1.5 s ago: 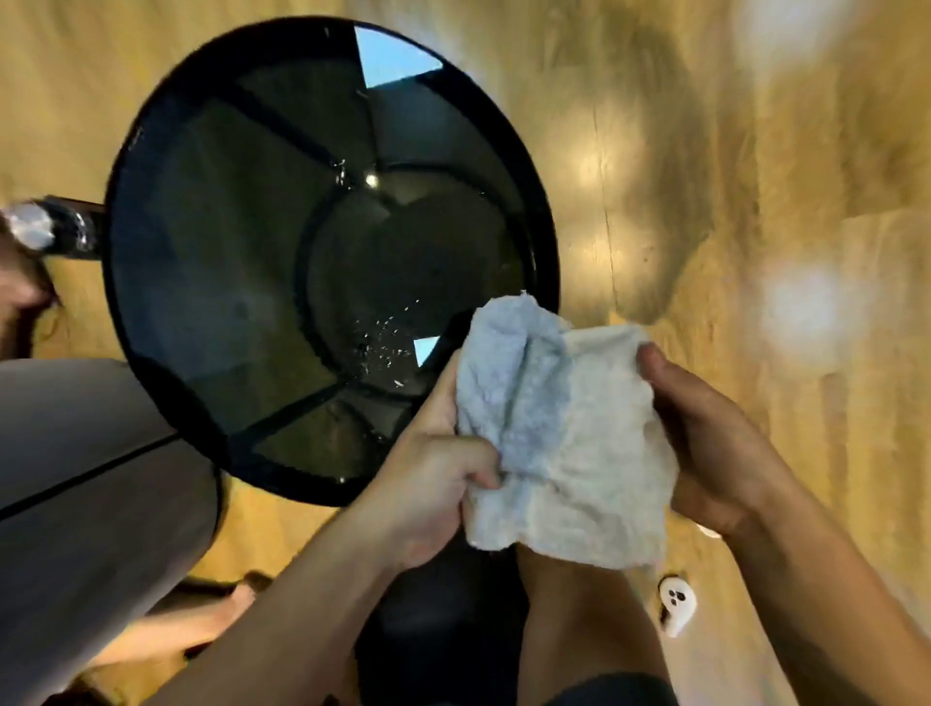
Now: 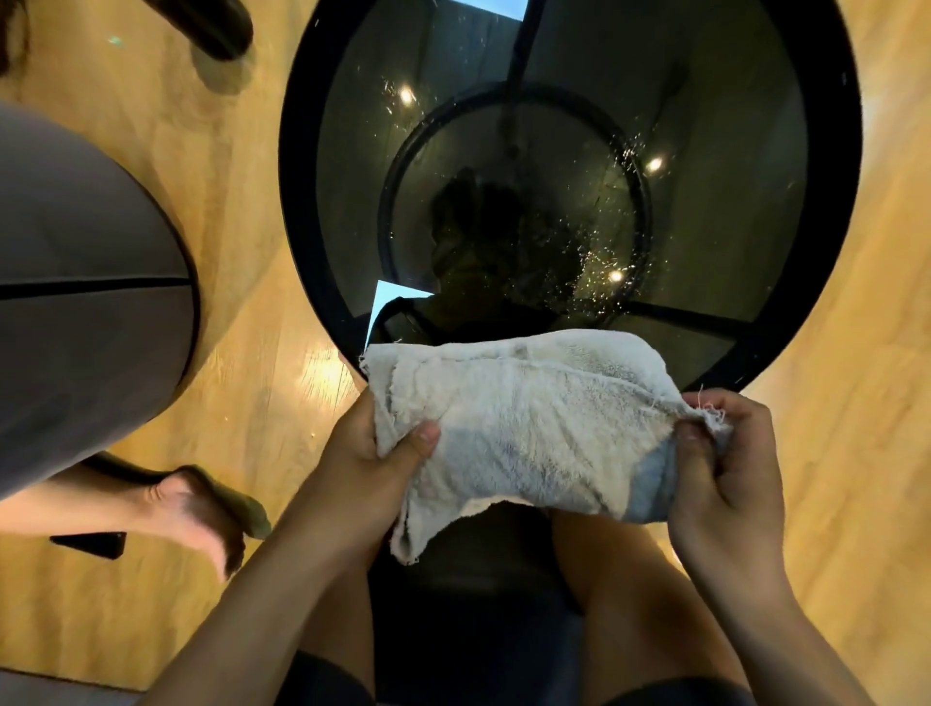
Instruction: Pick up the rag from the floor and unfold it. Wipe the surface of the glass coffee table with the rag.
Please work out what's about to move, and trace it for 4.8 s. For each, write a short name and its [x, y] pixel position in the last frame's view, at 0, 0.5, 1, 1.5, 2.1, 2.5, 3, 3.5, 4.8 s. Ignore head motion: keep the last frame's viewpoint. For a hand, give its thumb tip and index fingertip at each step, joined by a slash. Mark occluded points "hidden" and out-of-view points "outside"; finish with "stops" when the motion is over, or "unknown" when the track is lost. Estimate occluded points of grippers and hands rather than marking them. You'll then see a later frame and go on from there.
white cloth rag: [535, 429] [531, 391] [535, 402] [559, 415] [750, 170] [743, 208] [544, 423] [675, 300] [584, 384]
left hand: [435, 423]/[443, 389] [447, 366]/[462, 306] [495, 429]/[509, 392] [461, 346]/[447, 274] [481, 347]/[453, 267] [473, 343]/[446, 266] [463, 352]/[444, 268] [429, 305]/[399, 227] [475, 350]/[473, 326]
right hand: [692, 423]/[693, 398] [634, 393]/[638, 364] [679, 398]/[682, 377] [501, 443]/[535, 378] [748, 185]/[809, 120] [722, 258]/[788, 193] [460, 475]/[471, 404] [684, 320]/[709, 258] [683, 305]/[700, 299]

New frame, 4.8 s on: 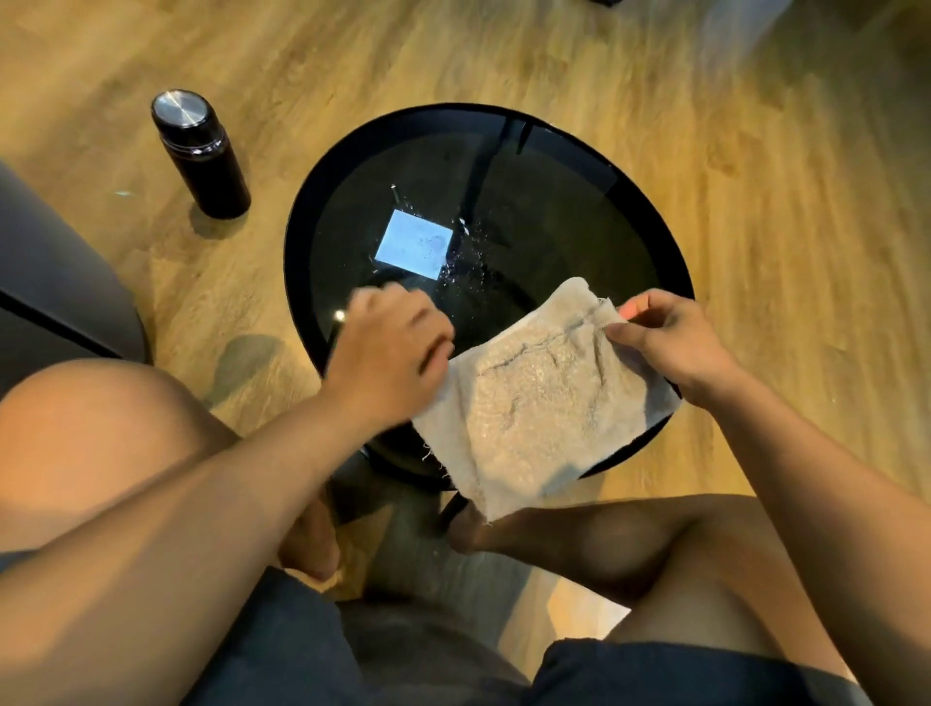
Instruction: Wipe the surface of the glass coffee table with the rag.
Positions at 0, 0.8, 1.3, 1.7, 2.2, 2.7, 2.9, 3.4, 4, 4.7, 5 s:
white cloth rag: [541, 396] [527, 395] [522, 394] [467, 418] [541, 378] [542, 346] [598, 247] [611, 232] [594, 341] [409, 374] [508, 404]
left hand: [448, 340]/[443, 332] [421, 387]/[409, 377] [418, 383]/[406, 385] [413, 400]/[426, 388] [417, 369]/[414, 348] [434, 328]/[417, 278] [432, 327]/[415, 278] [421, 317]/[408, 277] [394, 309]/[379, 270] [383, 296]/[373, 252] [362, 265]/[333, 220]
right hand: [606, 325]/[617, 323] [560, 286]/[582, 276] [571, 334]/[584, 328] [462, 418]/[485, 382] [551, 389]/[557, 362] [553, 355]/[557, 324] [608, 256]/[614, 237] [611, 229]/[620, 216] [599, 340]/[607, 314] [420, 408]/[424, 370] [506, 424]/[516, 401]

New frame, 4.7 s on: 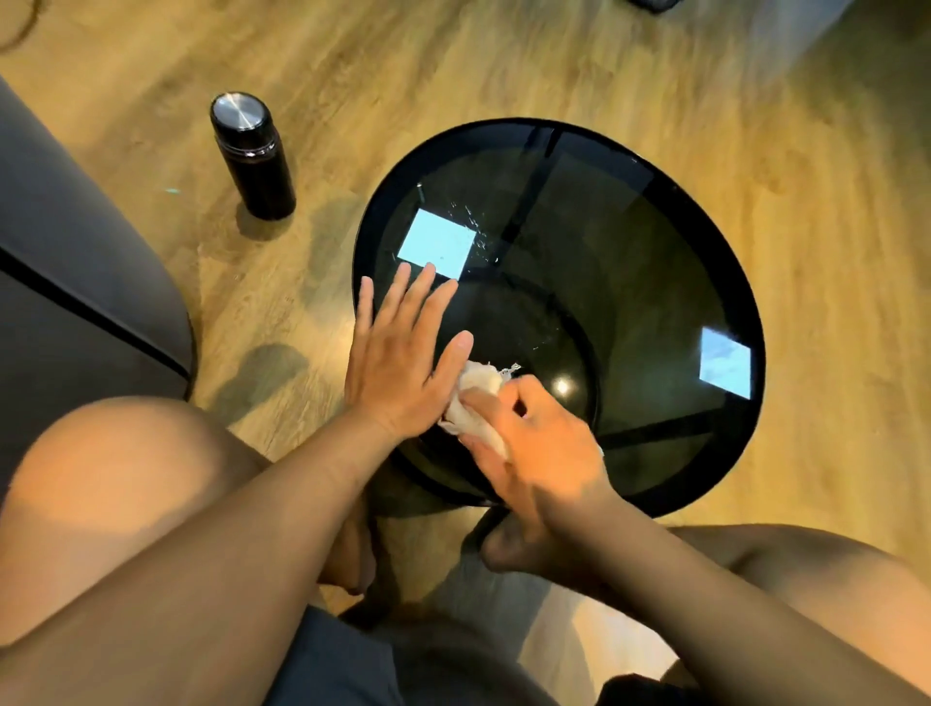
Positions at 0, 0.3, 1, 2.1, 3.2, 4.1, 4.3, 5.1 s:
white cloth rag: [477, 403] [577, 439] [389, 210] [389, 218] [406, 226] [414, 192] [428, 314] [499, 172]
left hand: [459, 323]/[445, 274] [439, 290]/[407, 240] [423, 284]/[387, 232] [425, 270]/[386, 221] [421, 273]/[393, 230] [415, 269]/[390, 231] [411, 266]/[391, 233] [434, 272]/[405, 233]
right hand: [489, 440]/[492, 399] [576, 461]/[584, 435] [390, 235]/[389, 207] [391, 235]/[387, 209] [415, 261]/[412, 235] [417, 186]/[426, 166] [411, 323]/[407, 303] [500, 154]/[515, 144]

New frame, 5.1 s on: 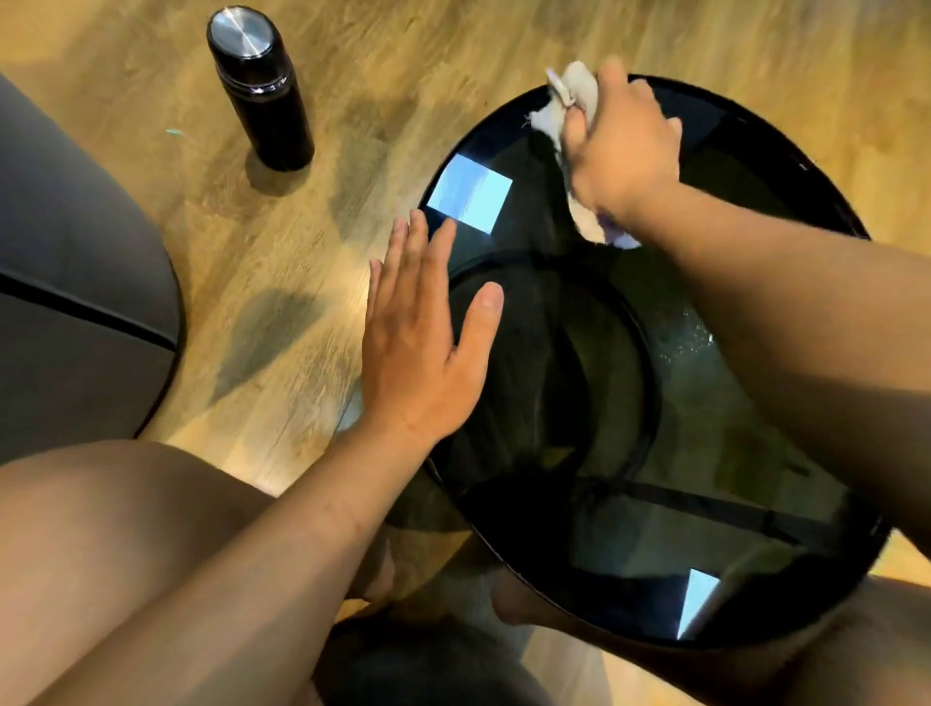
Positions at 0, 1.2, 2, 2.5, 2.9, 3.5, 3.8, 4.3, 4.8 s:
white cloth rag: [572, 131] [844, 272] [887, 313] [542, 493] [901, 366] [804, 481] [850, 486] [805, 577] [465, 455]
left hand: [484, 284]/[445, 222] [470, 269]/[442, 213] [460, 263]/[435, 210] [467, 272]/[442, 217] stops
right hand: [578, 107]/[597, 92] [843, 283]/[867, 283] [898, 327]/[910, 321] [591, 531]/[586, 470] [882, 388]/[892, 375] [846, 508]/[848, 469] [843, 503]/[851, 487] [830, 597]/[832, 584] [461, 492]/[472, 437]

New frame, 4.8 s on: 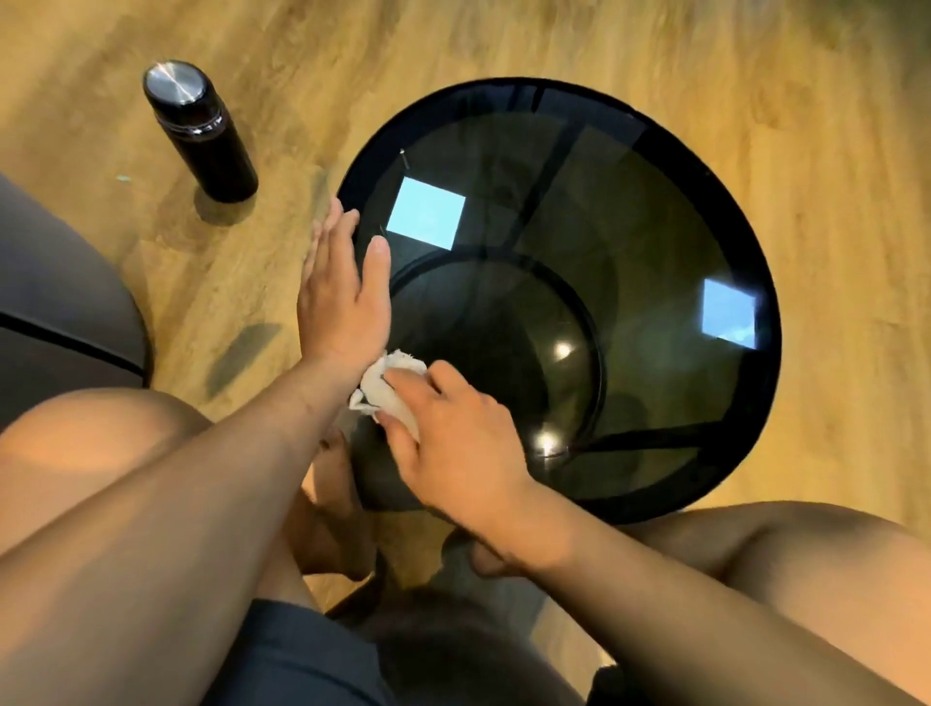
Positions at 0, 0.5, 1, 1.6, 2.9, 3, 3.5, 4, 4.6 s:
white cloth rag: [390, 390] [707, 232] [513, 290] [398, 287] [679, 184] [657, 168] [454, 212] [457, 140] [521, 97]
left hand: [374, 239]/[354, 205] [366, 237]/[349, 203] [363, 243]/[346, 204] [350, 239]/[340, 204] [378, 249]/[327, 204] [378, 248]/[330, 204] [401, 261]/[354, 206] [420, 268]/[390, 213] [425, 273]/[393, 223]
right hand: [389, 420]/[395, 376] [700, 208]/[717, 221] [514, 286]/[514, 255] [400, 278]/[404, 268] [671, 171]/[678, 173] [655, 144]/[661, 162] [480, 198]/[478, 178] [452, 134]/[460, 124] [512, 74]/[521, 72]

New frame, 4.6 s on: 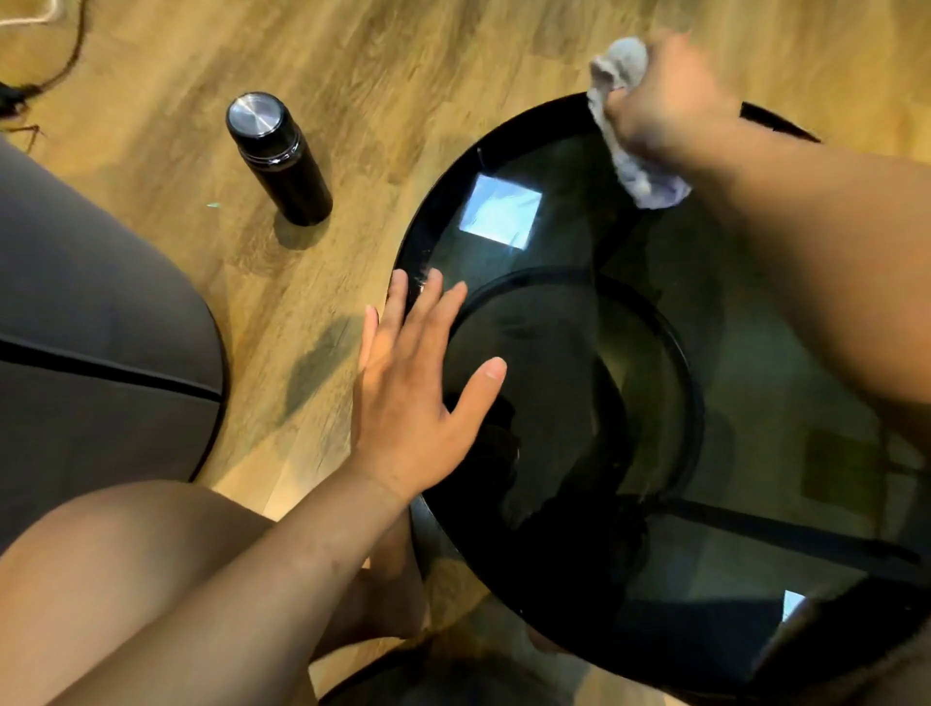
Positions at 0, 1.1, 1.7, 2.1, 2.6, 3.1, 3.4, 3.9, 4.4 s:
white cloth rag: [623, 116] [623, 265] [504, 356] [762, 328] [563, 434] outside [621, 462] outside [589, 535]
left hand: [496, 355]/[461, 285] [519, 389]/[476, 302] [487, 367]/[461, 289] [508, 379]/[470, 301] [496, 373]/[462, 301] [500, 374]/[463, 306] [499, 371]/[459, 304] [505, 377]/[463, 303] [496, 373]/[457, 301]
right hand: [614, 90]/[625, 85] [661, 259]/[655, 229] [506, 388]/[509, 338] [806, 325]/[806, 293] [561, 459]/[573, 416] outside [608, 490]/[625, 442] outside [567, 576]/[586, 517]

